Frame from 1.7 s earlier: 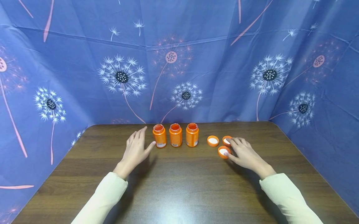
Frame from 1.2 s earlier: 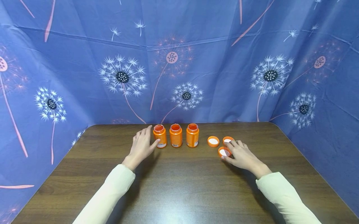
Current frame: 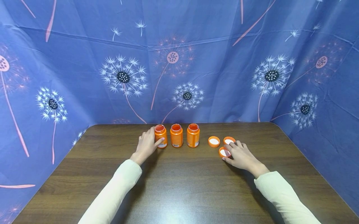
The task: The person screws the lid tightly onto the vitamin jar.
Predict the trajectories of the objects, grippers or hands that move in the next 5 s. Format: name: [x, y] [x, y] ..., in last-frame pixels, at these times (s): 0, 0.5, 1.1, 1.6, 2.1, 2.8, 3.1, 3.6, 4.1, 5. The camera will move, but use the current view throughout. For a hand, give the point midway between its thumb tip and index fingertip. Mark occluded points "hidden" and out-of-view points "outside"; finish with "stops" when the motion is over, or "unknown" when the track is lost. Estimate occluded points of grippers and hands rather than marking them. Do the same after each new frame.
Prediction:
orange vitamin jar: [161, 137] [160, 138] [160, 140] [161, 142] [163, 146] [167, 150] [171, 151] [177, 154] [180, 155] [186, 158]
orange lid with white liner: [225, 152] [224, 153] [225, 152] [223, 149] [221, 147] [216, 145] [213, 146] [210, 146] [206, 146] [201, 146]
left hand: [163, 134] [162, 135] [162, 138] [162, 140] [164, 144] [170, 148] [172, 149] [179, 151] [183, 153] [188, 156]
right hand: [228, 155] [228, 155] [229, 153] [227, 149] [224, 148] [219, 146] [217, 148] [212, 148] [208, 147] [203, 148]

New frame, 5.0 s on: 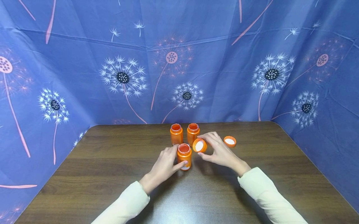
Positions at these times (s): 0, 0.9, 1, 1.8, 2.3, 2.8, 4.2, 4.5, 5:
orange lid with white liner: [200, 146] [197, 145] [197, 145] [193, 144] [189, 145] [186, 146] stops
right hand: [202, 147] [199, 146] [199, 147] [196, 145] [193, 146] [190, 148] [188, 151] stops

